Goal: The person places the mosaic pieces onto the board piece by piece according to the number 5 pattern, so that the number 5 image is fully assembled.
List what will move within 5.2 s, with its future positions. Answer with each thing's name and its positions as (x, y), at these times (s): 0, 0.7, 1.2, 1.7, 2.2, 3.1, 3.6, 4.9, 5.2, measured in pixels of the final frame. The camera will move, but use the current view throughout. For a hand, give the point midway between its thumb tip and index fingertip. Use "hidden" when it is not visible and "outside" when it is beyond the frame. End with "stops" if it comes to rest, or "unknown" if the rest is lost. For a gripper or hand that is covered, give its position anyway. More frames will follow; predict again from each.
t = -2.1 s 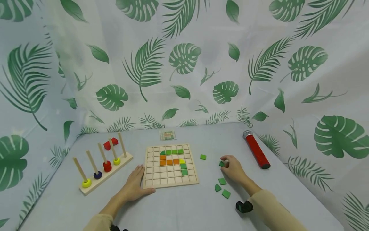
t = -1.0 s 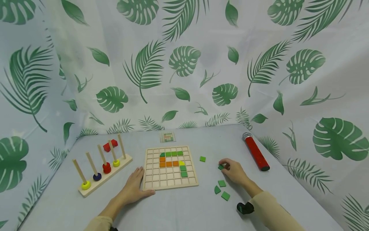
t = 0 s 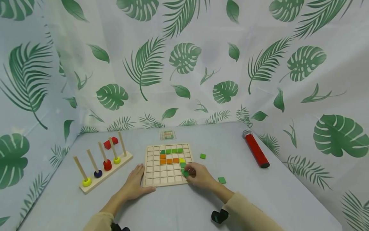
green square tile: (222, 180) (222, 180) (222, 180) (222, 180) (222, 180) (222, 180) (222, 180) (204, 170) (193, 173)
right hand: (192, 173) (192, 175) (190, 175) (191, 175) (199, 169) (229, 173) (229, 176) (211, 168) (199, 170)

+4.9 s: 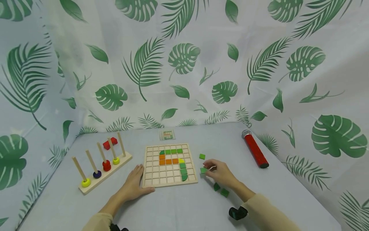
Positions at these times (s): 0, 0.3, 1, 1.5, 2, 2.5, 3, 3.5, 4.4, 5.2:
green square tile: (204, 170) (192, 173) (178, 178) stops
green square tile: (225, 192) (225, 192) (225, 192) (225, 192) (225, 192) (225, 192) (225, 192) (225, 191) (221, 183) (208, 177)
right hand: (210, 168) (199, 170) (184, 175) (184, 176) (191, 172) (212, 171) (223, 180) (229, 188) (227, 180) (213, 173)

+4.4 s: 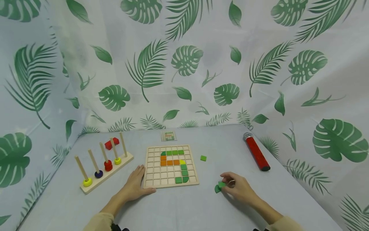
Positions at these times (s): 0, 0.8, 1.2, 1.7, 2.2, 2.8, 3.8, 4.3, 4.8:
green square tile: (221, 185) (209, 179) (203, 175) (186, 171) (175, 176) (171, 180) stops
right hand: (227, 182) (214, 175) (209, 172) (193, 168) (181, 173) (177, 176) (204, 165) (217, 179) (220, 186)

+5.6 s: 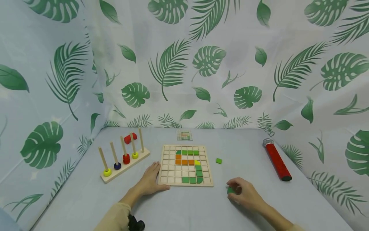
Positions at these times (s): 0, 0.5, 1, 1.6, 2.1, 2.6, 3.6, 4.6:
green quarter-circle tile: (231, 190) (210, 175) (186, 173) (179, 178) stops
right hand: (233, 188) (214, 174) (190, 172) (182, 177) (182, 177) (183, 176) (225, 159) (224, 160)

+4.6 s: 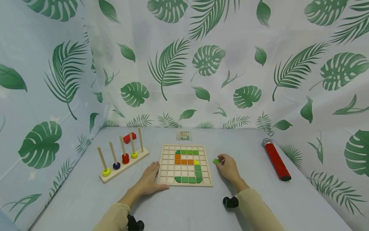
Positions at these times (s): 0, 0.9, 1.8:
light green square tile: (216, 161) (189, 162) (178, 173)
right hand: (223, 160) (196, 160) (184, 169)

